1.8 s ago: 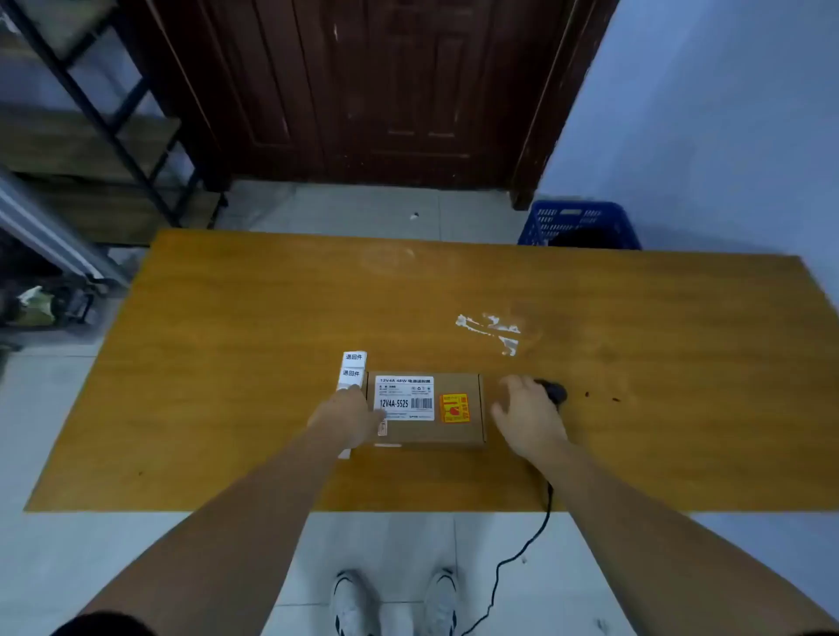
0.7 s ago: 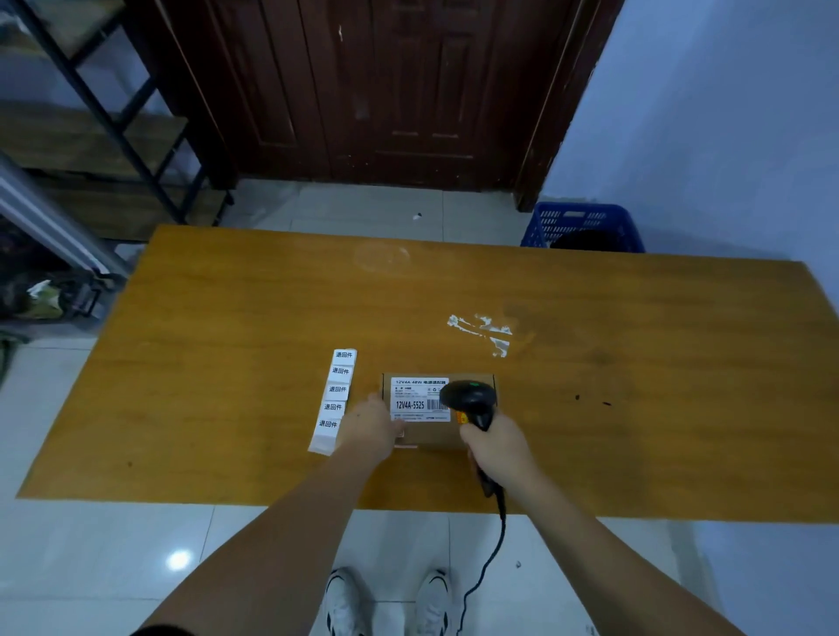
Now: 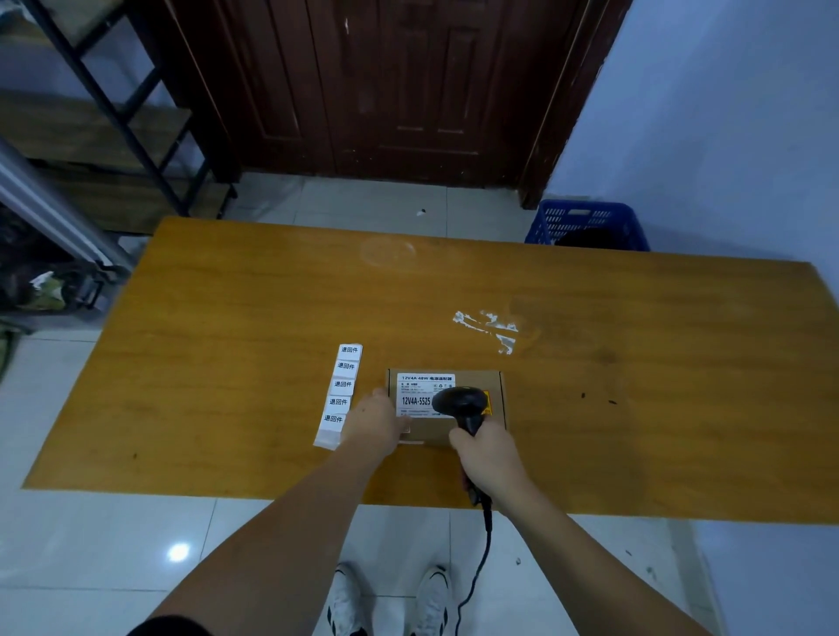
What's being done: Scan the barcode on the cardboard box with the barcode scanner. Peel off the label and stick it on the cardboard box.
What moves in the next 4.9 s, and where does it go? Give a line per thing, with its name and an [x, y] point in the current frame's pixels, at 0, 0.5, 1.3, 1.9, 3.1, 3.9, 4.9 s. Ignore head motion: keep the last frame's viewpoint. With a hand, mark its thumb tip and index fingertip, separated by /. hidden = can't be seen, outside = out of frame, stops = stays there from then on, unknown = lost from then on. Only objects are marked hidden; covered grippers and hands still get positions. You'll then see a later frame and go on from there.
black barcode scanner: [468, 420] [468, 421] [562, 416] [552, 413] stops
white strip of labels: [338, 395] [338, 395] [338, 395] [338, 395] [336, 410] [350, 401] [349, 359]
small white label sticker: [333, 420] [333, 420] [333, 420] [333, 420] [350, 430] [363, 396] [387, 377]
left hand: [406, 417]/[387, 400] [407, 417]/[386, 399] [408, 415]/[386, 395] [407, 418]/[385, 393] [343, 438]/[340, 444] [352, 377]/[369, 382] [347, 359]/[354, 371]
right hand: [457, 438]/[459, 449] [457, 440]/[460, 451] [546, 423]/[549, 423] [529, 414]/[553, 420] [398, 421]/[399, 401] [378, 392]/[376, 383] [405, 375]/[401, 375]

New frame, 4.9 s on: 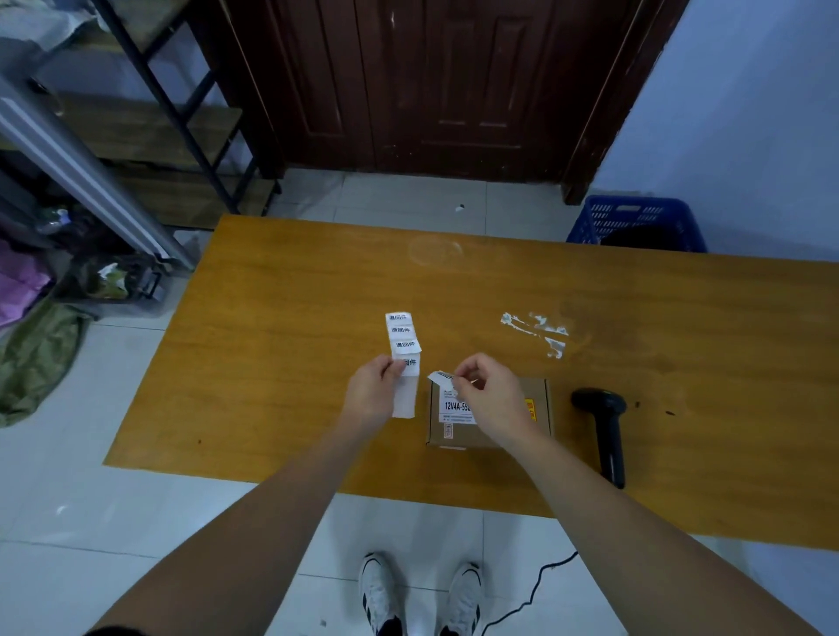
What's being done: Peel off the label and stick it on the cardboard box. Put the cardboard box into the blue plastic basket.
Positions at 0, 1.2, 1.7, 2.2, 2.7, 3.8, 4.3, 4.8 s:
small cardboard box: [489, 412] [489, 412] [489, 412] [489, 412] [489, 412] [487, 410] [479, 368] [255, 246]
white strip of labels: [405, 361] [380, 382] stops
small white label sticker: [442, 379] [518, 397] [514, 390] [515, 387] [512, 386] [513, 388] [509, 343] [280, 168]
left hand: [399, 359]/[406, 371] [515, 387]/[510, 395] [511, 376]/[498, 379] [508, 377]/[495, 373] [505, 384]/[497, 372] [447, 411]/[423, 408] [429, 376]/[408, 368] [172, 258]/[186, 254]
right hand: [458, 378]/[455, 378] [523, 390]/[523, 395] [516, 378]/[515, 378] [517, 378]/[527, 367] [517, 383]/[523, 371] [520, 421]/[538, 418] [517, 379]/[543, 368] [313, 228]/[348, 226]

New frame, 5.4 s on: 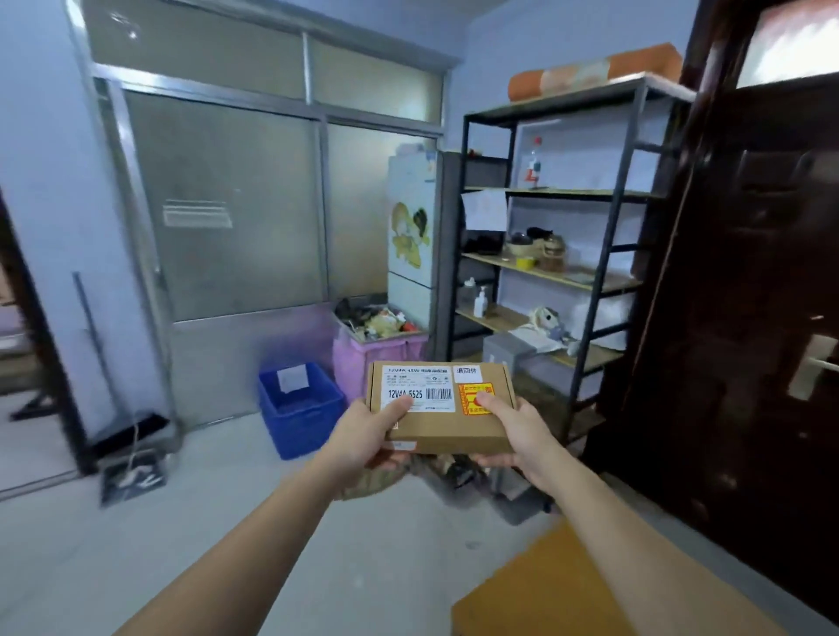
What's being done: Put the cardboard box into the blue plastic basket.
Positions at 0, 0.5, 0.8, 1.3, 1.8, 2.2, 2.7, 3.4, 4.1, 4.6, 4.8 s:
small cardboard box: [439, 405] [315, 380] [290, 366] [248, 341] [257, 320] [247, 311] [241, 304] [269, 308] [274, 326] [292, 359] [295, 375]
small white label sticker: [467, 374] [333, 354] [305, 344] [263, 324] [269, 309] [257, 302] [251, 297] [278, 303] [283, 321] [298, 354] [301, 371]
left hand: [407, 397]/[399, 405] [291, 374]/[281, 388] [267, 364]/[256, 372] [230, 334]/[223, 344] [244, 316]/[236, 323] [235, 306]/[230, 312] [231, 299]/[227, 305] [261, 302]/[260, 308] [267, 321]/[265, 323] [281, 358]/[277, 360] [285, 376]/[283, 378]
right hand: [470, 398]/[477, 403] [341, 370]/[348, 376] [314, 360]/[321, 365] [268, 335]/[274, 344] [271, 315]/[279, 325] [260, 307]/[266, 316] [252, 302]/[258, 310] [278, 307]/[282, 314] [284, 324]/[290, 331] [300, 356]/[304, 360] [304, 373]/[310, 375]

